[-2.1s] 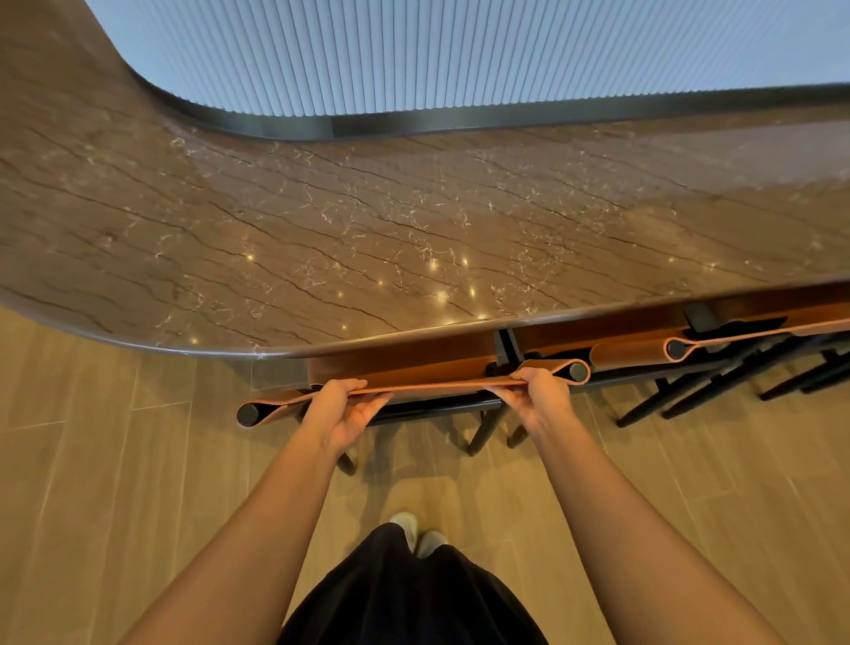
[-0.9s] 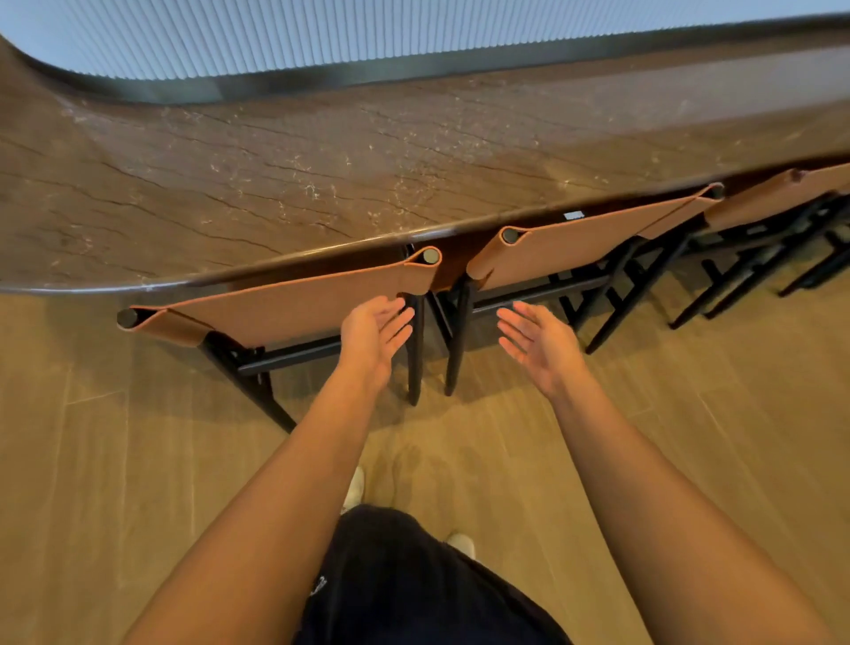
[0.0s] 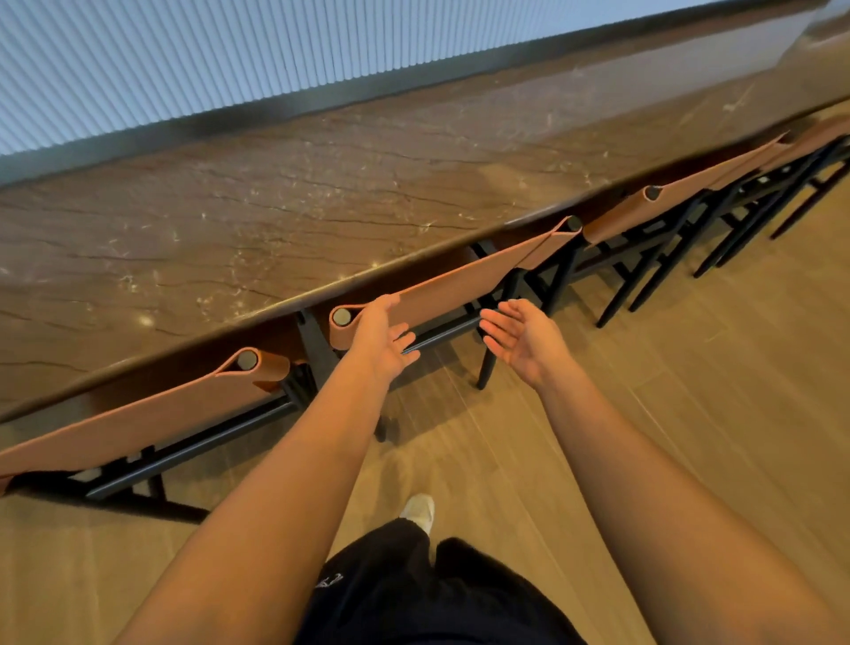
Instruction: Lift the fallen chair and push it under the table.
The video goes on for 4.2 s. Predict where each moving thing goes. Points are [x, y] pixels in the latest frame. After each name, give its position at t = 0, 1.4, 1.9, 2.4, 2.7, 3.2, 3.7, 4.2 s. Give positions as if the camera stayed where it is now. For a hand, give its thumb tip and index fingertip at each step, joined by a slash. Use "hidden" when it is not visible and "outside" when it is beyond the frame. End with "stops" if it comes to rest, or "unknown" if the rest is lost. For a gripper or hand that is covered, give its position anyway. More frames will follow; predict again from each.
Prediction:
tan leather chair with black legs: [454, 286] [459, 283] [481, 279] [488, 277] [487, 269] [493, 262] [482, 278] [471, 279]
left hand: [405, 300]/[393, 313] [423, 292]/[405, 287] [444, 289]/[424, 283] [449, 285]/[432, 279] [447, 279]/[430, 271] [456, 272]/[439, 262] [446, 296]/[431, 284] [431, 291]/[416, 281]
right hand: [505, 303]/[492, 306] [522, 259]/[523, 246] [541, 257]/[541, 246] [548, 253]/[551, 243] [545, 246]/[547, 234] [550, 235]/[551, 224] [541, 248]/[538, 236] [532, 251]/[534, 238]

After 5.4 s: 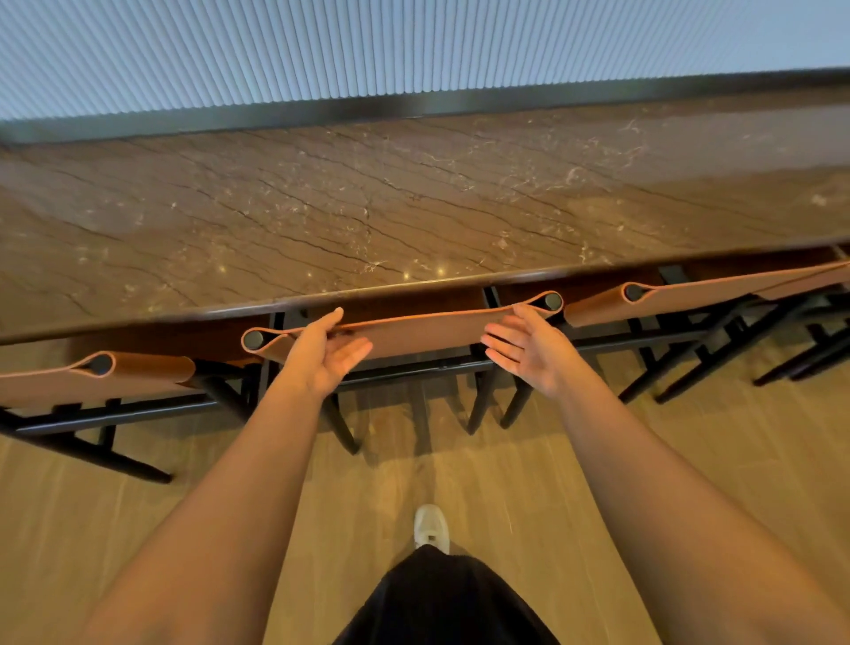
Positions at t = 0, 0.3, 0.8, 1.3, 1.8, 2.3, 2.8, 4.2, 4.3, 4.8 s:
left hand: [348, 314]/[352, 321] [380, 353]/[381, 348] [520, 367]/[523, 368] [736, 373]/[726, 379] [748, 299]/[718, 315] [731, 272]/[697, 285] [693, 280]/[689, 280] [734, 281]/[703, 274] [736, 283]/[706, 276] [734, 298]/[701, 287]
right hand: [511, 311]/[497, 321] [546, 364]/[523, 362] [713, 426]/[681, 418] outside outside/[848, 332] outside/[818, 281] [807, 260]/[785, 272] [845, 272]/[830, 267] [847, 273]/[830, 268] [841, 278]/[823, 274]

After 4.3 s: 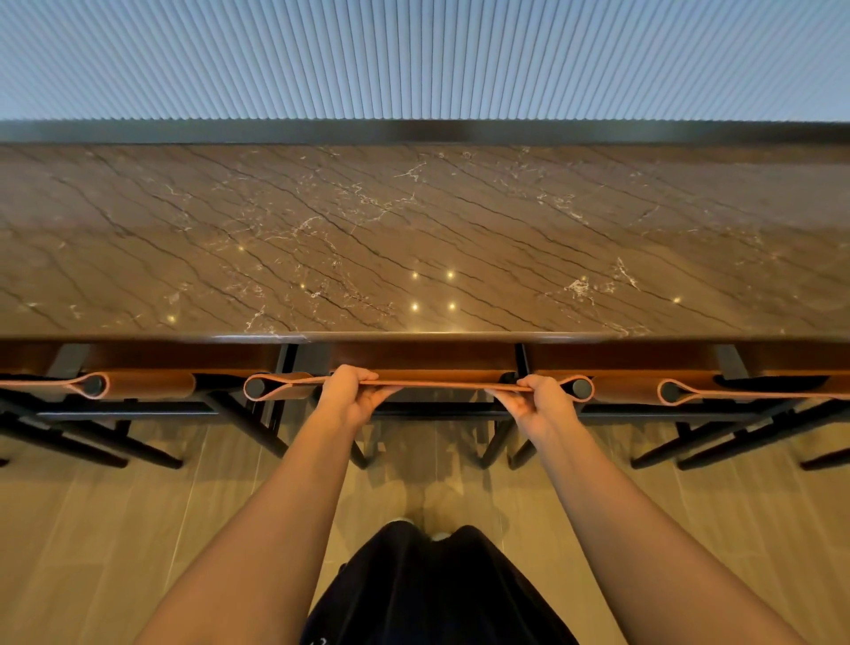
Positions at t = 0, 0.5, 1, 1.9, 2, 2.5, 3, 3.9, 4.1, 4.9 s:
tan leather chair with black legs: [420, 384] [412, 395] [408, 383] [390, 387] stops
tan leather chair with black legs: [777, 395] [777, 395] [777, 395] [777, 395] [777, 395] [777, 395] [777, 395] [777, 395] [769, 391] [827, 396]
left hand: [373, 383]/[368, 366] [360, 401]/[355, 379] [359, 374]/[359, 369] [374, 494]/[400, 486] [412, 503]/[441, 508] [690, 546]/[705, 554] [793, 482]/[739, 462] [727, 372]/[704, 376] [723, 369]/[719, 372] [791, 392]/[760, 375]
right hand: [516, 389]/[524, 376] [506, 395]/[511, 382] [500, 373]/[499, 377] [587, 575]/[560, 552] [630, 613]/[606, 580] outside outside outside outside outside

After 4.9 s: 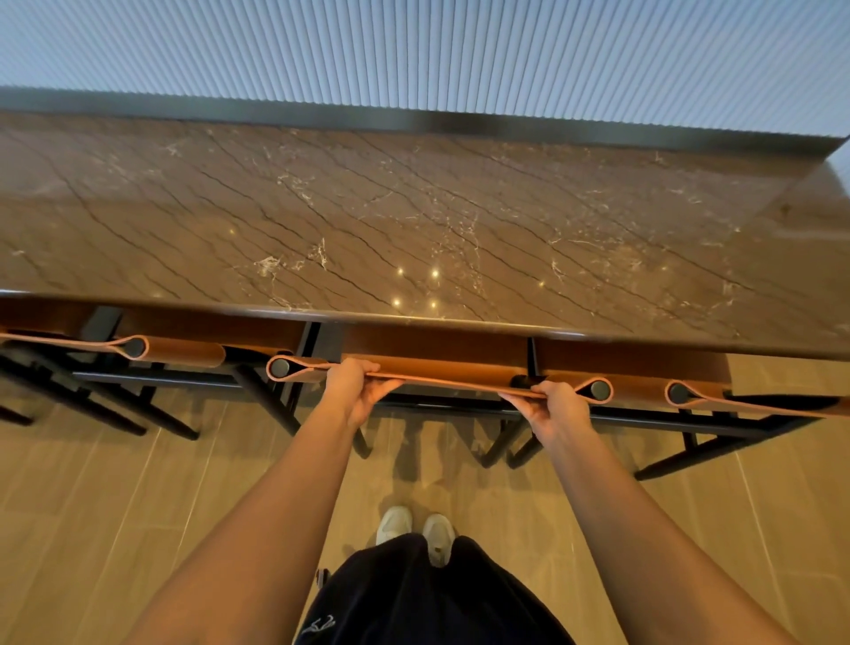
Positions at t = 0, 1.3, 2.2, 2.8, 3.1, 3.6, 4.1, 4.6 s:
tan leather chair with black legs: [438, 380] [435, 370] [418, 377] stops
left hand: [380, 371]/[378, 355] [376, 364]/[372, 347] [386, 398]/[395, 396] [496, 470]/[513, 459] [657, 507]/[663, 499] [791, 485]/[741, 473] [757, 387]/[715, 384] [723, 387]/[702, 390]
right hand: [529, 390]/[537, 376] [524, 376]/[531, 367] [601, 459]/[588, 440] [778, 624]/[741, 577] outside outside outside outside

